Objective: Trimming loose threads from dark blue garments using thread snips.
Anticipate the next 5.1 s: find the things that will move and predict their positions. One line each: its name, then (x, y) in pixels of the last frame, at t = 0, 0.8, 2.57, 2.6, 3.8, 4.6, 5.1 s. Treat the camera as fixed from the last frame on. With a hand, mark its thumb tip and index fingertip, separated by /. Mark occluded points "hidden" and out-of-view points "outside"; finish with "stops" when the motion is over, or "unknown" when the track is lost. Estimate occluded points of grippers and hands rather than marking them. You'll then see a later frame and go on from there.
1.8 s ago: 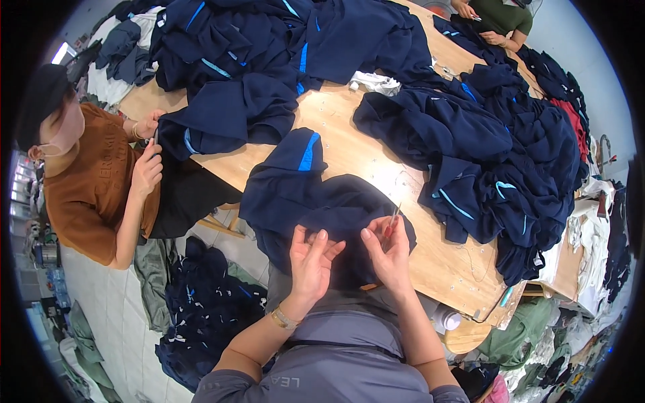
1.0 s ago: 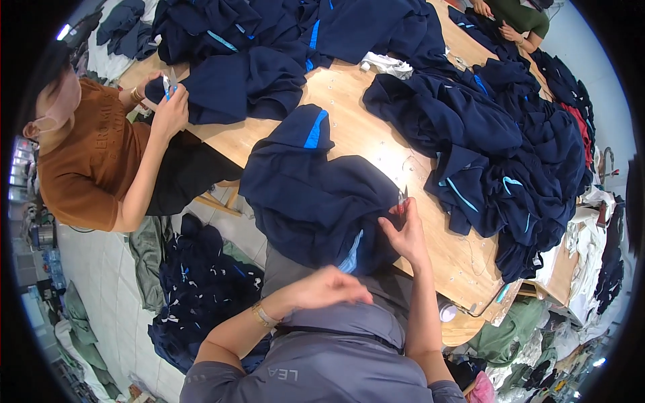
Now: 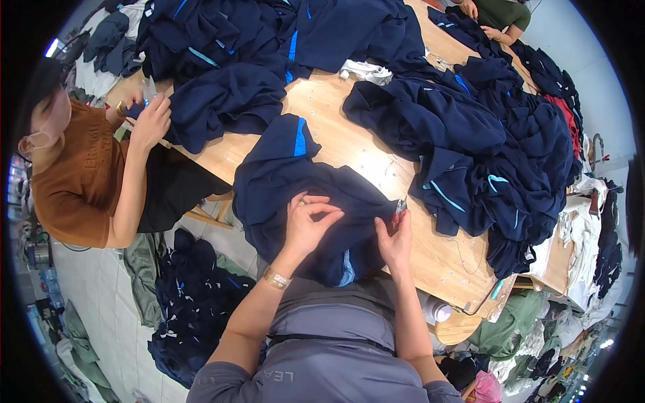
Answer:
red-handled thread snips: (399, 214) (437, 214) (447, 210) (447, 210) (316, 270) (352, 266) (399, 258)
left hand: (337, 214)/(332, 209) (253, 237)/(234, 202) unknown
right hand: (378, 218)/(394, 216) (421, 212)/(432, 214) (430, 211)/(442, 210) (430, 211)/(441, 210) (318, 282)/(318, 265) (307, 282)/(344, 262) (333, 288)/(377, 259)

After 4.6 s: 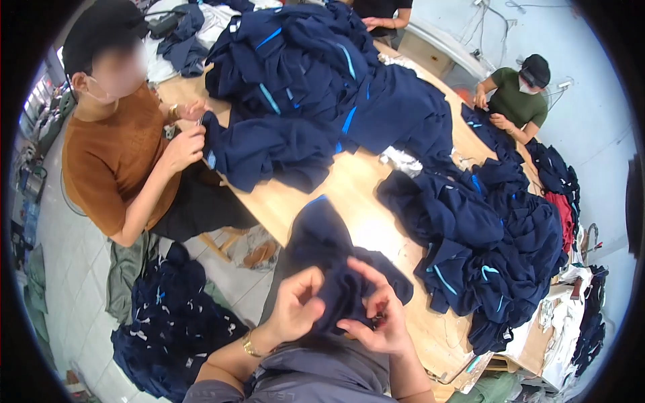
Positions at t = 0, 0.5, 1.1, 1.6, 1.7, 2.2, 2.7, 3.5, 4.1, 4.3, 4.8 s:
red-handled thread snips: (377, 316) (414, 314) (395, 298) (535, 36) (521, 53) (442, 220) (614, 213) (544, 246) (503, 258) (422, 309) (345, 296)
navy garment with bright blue panels: (338, 270) (343, 267) (351, 282) (427, 94) (420, 84) (409, 116) stops
navy garment with white panels: (445, 212) (445, 212) (445, 212) (445, 212) (445, 212) (451, 211) (531, 189) (543, 130) (393, 206) (367, 230) (361, 236)
left hand: (333, 310)/(315, 298) (358, 325)/(344, 270) (323, 321)/(298, 265) (296, 282)/(287, 267) (299, 291)/(295, 282) (310, 289)/(307, 283) (360, 245)/(351, 206) outside (267, 202)/(279, 192) (265, 273)/(270, 257) (298, 284)/(293, 281)
right hand: (336, 323)/(371, 312) (361, 330)/(394, 315) (361, 295)/(378, 299) (505, 21)/(509, 19) (484, 52)/(487, 49) (438, 226)/(444, 226) (587, 185)/(596, 170) unknown

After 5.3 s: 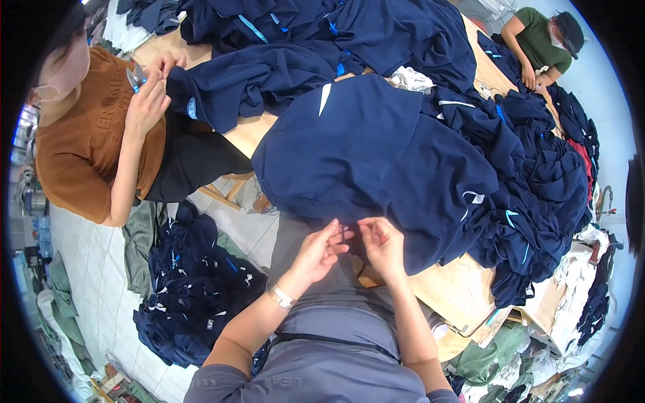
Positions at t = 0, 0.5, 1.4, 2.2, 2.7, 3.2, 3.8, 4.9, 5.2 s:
red-handled thread snips: (367, 232) (389, 226) (375, 232) (376, 228) (427, 258) (412, 243) (422, 240) (363, 193) (397, 204)
navy garment with white panels: (375, 169) (376, 169) (377, 169) (377, 168) (381, 172) (389, 168) (392, 170) (356, 189) (363, 184)
left hand: (334, 221)/(344, 230) (342, 227)/(339, 237) (335, 216)/(334, 233) (332, 214)/(337, 226) (340, 239)/(332, 233) (377, 219)/(373, 233) (291, 140)/(304, 137) (310, 218)/(307, 222) (326, 202)/(333, 209)
right hand: (364, 227)/(366, 231) (359, 226)/(372, 238) (362, 237)/(382, 241) (368, 232)/(384, 235) (403, 252)/(419, 258) (389, 249)/(411, 243) (408, 256)/(426, 245) (345, 200)/(363, 196) (368, 203)/(383, 206)

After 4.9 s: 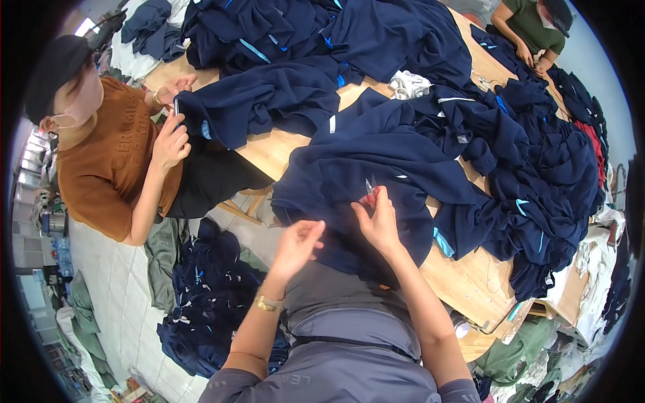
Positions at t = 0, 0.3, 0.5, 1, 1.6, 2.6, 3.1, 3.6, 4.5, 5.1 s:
red-handled thread snips: (371, 195) (403, 202) (418, 202) (421, 219) (446, 231) (387, 229) (395, 226) (377, 261) (389, 232) (394, 234)
navy garment with white panels: (363, 191) (367, 186) (372, 184) stops
left hand: (322, 224)/(320, 228) (336, 207)/(343, 214) (333, 204)/(340, 214) (336, 203)/(350, 217) (358, 207)/(366, 216) (345, 209)/(360, 204) (347, 207)/(365, 205) (350, 210)/(357, 219) (351, 213)/(365, 211) (350, 211)/(363, 215)
right hand: (354, 204)/(371, 198) (375, 204)/(390, 206) (393, 197)/(404, 201) (391, 218)/(407, 217) (407, 232)/(426, 234) (380, 236)/(398, 238) (382, 232)/(398, 230) (377, 255)/(370, 242) (379, 239)/(397, 237) (383, 240)/(398, 238)

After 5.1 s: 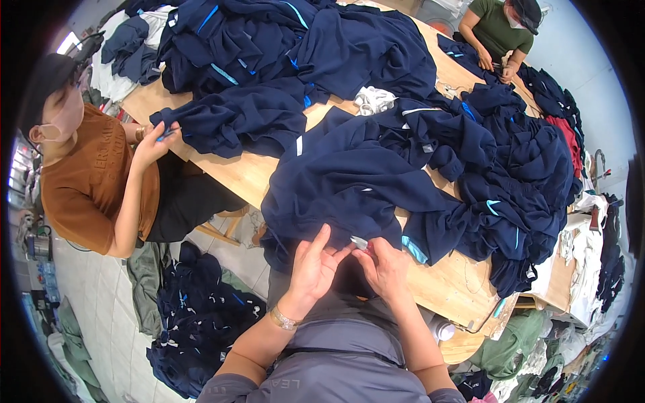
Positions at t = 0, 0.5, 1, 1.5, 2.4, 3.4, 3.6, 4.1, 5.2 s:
red-handled thread snips: (366, 246) (358, 247) (357, 261) (358, 250) (363, 247) (367, 253) (366, 251) (365, 247) (371, 214)
left hand: (320, 227)/(333, 230) (325, 228)/(333, 246) (320, 226)/(323, 231) (323, 231)/(336, 227) (320, 229)/(336, 230) (320, 229)/(340, 227) (321, 231)/(342, 228) (313, 229)/(341, 227) (291, 205)/(308, 202)
right hand: (355, 252)/(369, 249) (341, 248)/(354, 243) (342, 273)/(358, 265) (346, 257)/(366, 257) (353, 253)/(367, 251) (355, 258)/(373, 258) (353, 257)/(372, 260) (348, 253)/(370, 255) (346, 221)/(359, 230)

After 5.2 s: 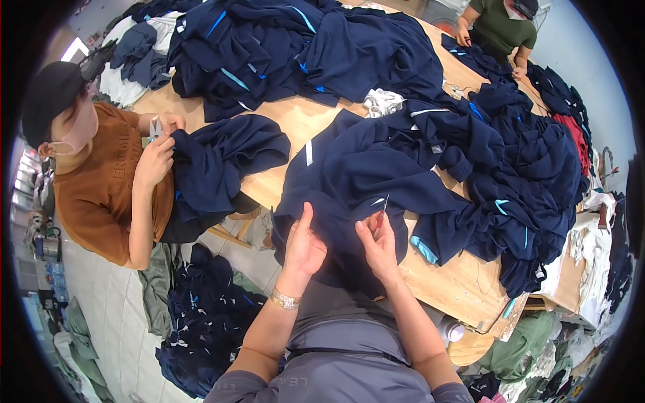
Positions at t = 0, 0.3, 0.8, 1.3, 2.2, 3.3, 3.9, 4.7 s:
red-handled thread snips: (382, 215) (371, 205) (385, 249) (369, 259) (403, 241) (378, 210) (365, 212) (361, 192)
left hand: (303, 206)/(320, 203) (304, 207)/(321, 202) (305, 208)/(327, 203) (292, 211)/(327, 202) (269, 200)/(280, 206) (302, 207)/(323, 201) (286, 199)/(295, 196) (277, 201)/(314, 191)
right hand: (357, 222)/(370, 230) (348, 214)/(362, 216) (357, 239)/(379, 242) (343, 260)/(364, 253) (395, 252)/(402, 239) (353, 208)/(368, 209) (354, 211)/(363, 214) (332, 205)/(352, 207)

